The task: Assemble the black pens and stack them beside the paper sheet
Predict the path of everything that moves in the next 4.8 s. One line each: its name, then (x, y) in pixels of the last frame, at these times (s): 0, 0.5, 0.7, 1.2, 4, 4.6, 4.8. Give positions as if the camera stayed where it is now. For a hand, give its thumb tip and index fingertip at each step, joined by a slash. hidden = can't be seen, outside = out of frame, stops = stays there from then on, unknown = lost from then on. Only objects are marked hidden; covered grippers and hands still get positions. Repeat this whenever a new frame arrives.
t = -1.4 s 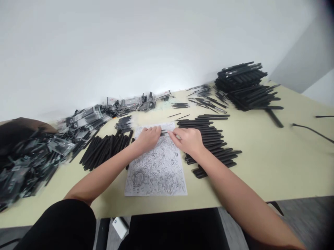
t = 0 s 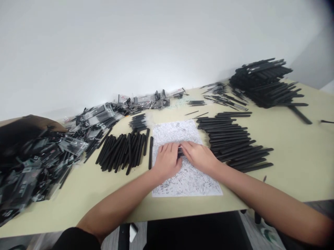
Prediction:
left hand: (178, 157)/(180, 148) (176, 159)/(179, 151) (175, 156)/(178, 150) (173, 151)/(176, 142) (173, 146)/(172, 140) stops
right hand: (183, 147)/(183, 149) (181, 147)/(185, 150) (181, 148)/(183, 148) (180, 157)/(177, 142) unknown

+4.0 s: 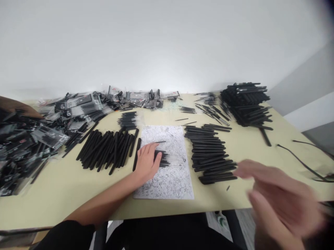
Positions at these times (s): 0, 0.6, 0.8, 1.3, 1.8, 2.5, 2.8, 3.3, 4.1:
black pen barrel: hidden hidden (213, 159) (172, 136) (159, 136) (161, 136) (161, 137) (169, 121) (171, 124)
black pen tip section: hidden hidden hidden (164, 133) (152, 132) (153, 134) (153, 135) (158, 119) hidden
left hand: (159, 153)/(159, 145) (158, 153)/(159, 147) (159, 152)/(159, 147) (159, 141)/(158, 136) (157, 136)/(154, 132) (156, 135)/(154, 132) (148, 132)/(147, 132) (157, 114)/(161, 119) (162, 124)/(165, 126)

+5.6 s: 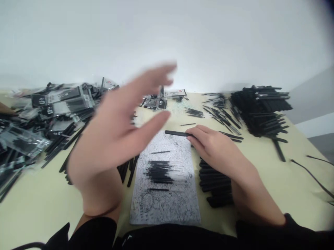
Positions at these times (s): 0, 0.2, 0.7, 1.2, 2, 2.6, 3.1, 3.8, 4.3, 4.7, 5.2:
black pen barrel: (182, 134) (181, 135) (181, 135) (182, 137) (186, 137) (186, 136) (185, 135) (189, 138) (185, 136) (189, 137) (188, 137)
left hand: (164, 115)/(167, 83) (173, 145)/(170, 138) (167, 137)/(164, 141) (166, 138)/(164, 144) (167, 139)/(166, 145) (167, 137)/(167, 137) (168, 136)/(168, 138) (165, 135)/(165, 141) (161, 136)/(164, 142) (163, 135)/(165, 140) (166, 135)/(167, 139)
right hand: (190, 138)/(186, 137) (186, 138)/(184, 136) (189, 138)/(185, 136) (189, 140)/(186, 137) (190, 139)/(188, 136) (191, 139)/(186, 136) (189, 140)/(182, 133) (188, 142)/(185, 130) (190, 140)/(184, 134) (189, 141)/(186, 133) (190, 140)/(186, 136)

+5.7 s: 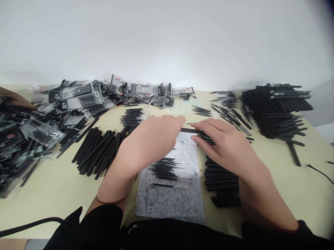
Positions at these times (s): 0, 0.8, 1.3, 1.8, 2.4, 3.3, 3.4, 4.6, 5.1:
black pen barrel: (196, 132) (196, 133) (194, 134) (198, 133) (199, 134) (199, 132) (199, 132) (204, 122) (209, 121)
left hand: (174, 128)/(175, 132) (173, 128)/(179, 131) (181, 133)/(177, 131) (182, 131)/(176, 133) (183, 134)/(176, 132) (185, 133)/(173, 142) (185, 135)/(176, 135) (183, 121)/(175, 130) (180, 118)/(173, 127)
right hand: (195, 137)/(191, 127) (195, 137)/(191, 129) (192, 138)/(188, 133) (195, 136)/(193, 132) (196, 136)/(196, 132) (196, 133)/(197, 130) (198, 132)/(198, 130) (221, 125)/(221, 124) (225, 124)/(230, 126)

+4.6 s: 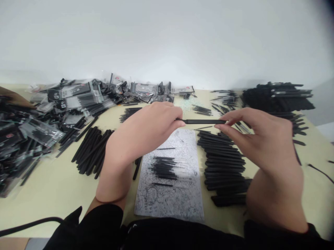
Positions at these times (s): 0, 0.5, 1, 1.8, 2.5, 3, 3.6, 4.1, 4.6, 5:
black pen barrel: (205, 122) (209, 120) (213, 125) (217, 131) stops
black pen tip section: (182, 122) (184, 120) (167, 123) hidden hidden hidden hidden hidden hidden hidden
single thin pen refill: hidden (189, 120) (184, 123) (175, 130) (174, 129) (174, 129) (179, 134) (172, 138) (177, 141) (176, 141)
left hand: (183, 121)/(174, 129) (179, 118)/(173, 126) (164, 122)/(162, 128) (161, 126)/(161, 130) (164, 125)/(163, 129) (164, 125)/(164, 128) (169, 125)/(167, 128) (164, 122)/(164, 125) (173, 136)/(175, 135) (170, 138)/(172, 135)
right hand: (221, 124)/(222, 124) (225, 124)/(230, 126) (226, 128)/(229, 126) (231, 135)/(234, 135) (233, 136)/(235, 134) (230, 137)/(233, 136) (229, 137)/(232, 136) stops

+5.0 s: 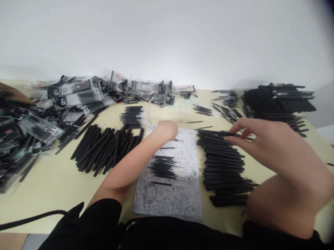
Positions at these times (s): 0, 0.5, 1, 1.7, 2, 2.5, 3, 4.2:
black pen barrel: (216, 133) (215, 133) (214, 134) (214, 139) (213, 140) (215, 139) (211, 140) (212, 135)
single thin pen refill: (175, 140) (181, 147) hidden hidden hidden hidden hidden (202, 121)
left hand: (169, 138)/(172, 134) (174, 153)/(176, 144) (173, 149)/(179, 143) (183, 149)/(180, 144) (183, 146)/(180, 143) (181, 146)/(179, 141) (185, 144)/(183, 140) (186, 112)/(191, 110)
right hand: (228, 136)/(234, 137) (226, 138)/(231, 138) (225, 138)/(231, 138) (226, 142)/(229, 141) (224, 143)/(228, 143) (228, 141)/(230, 141) (219, 142)/(223, 143) (219, 142)/(225, 149)

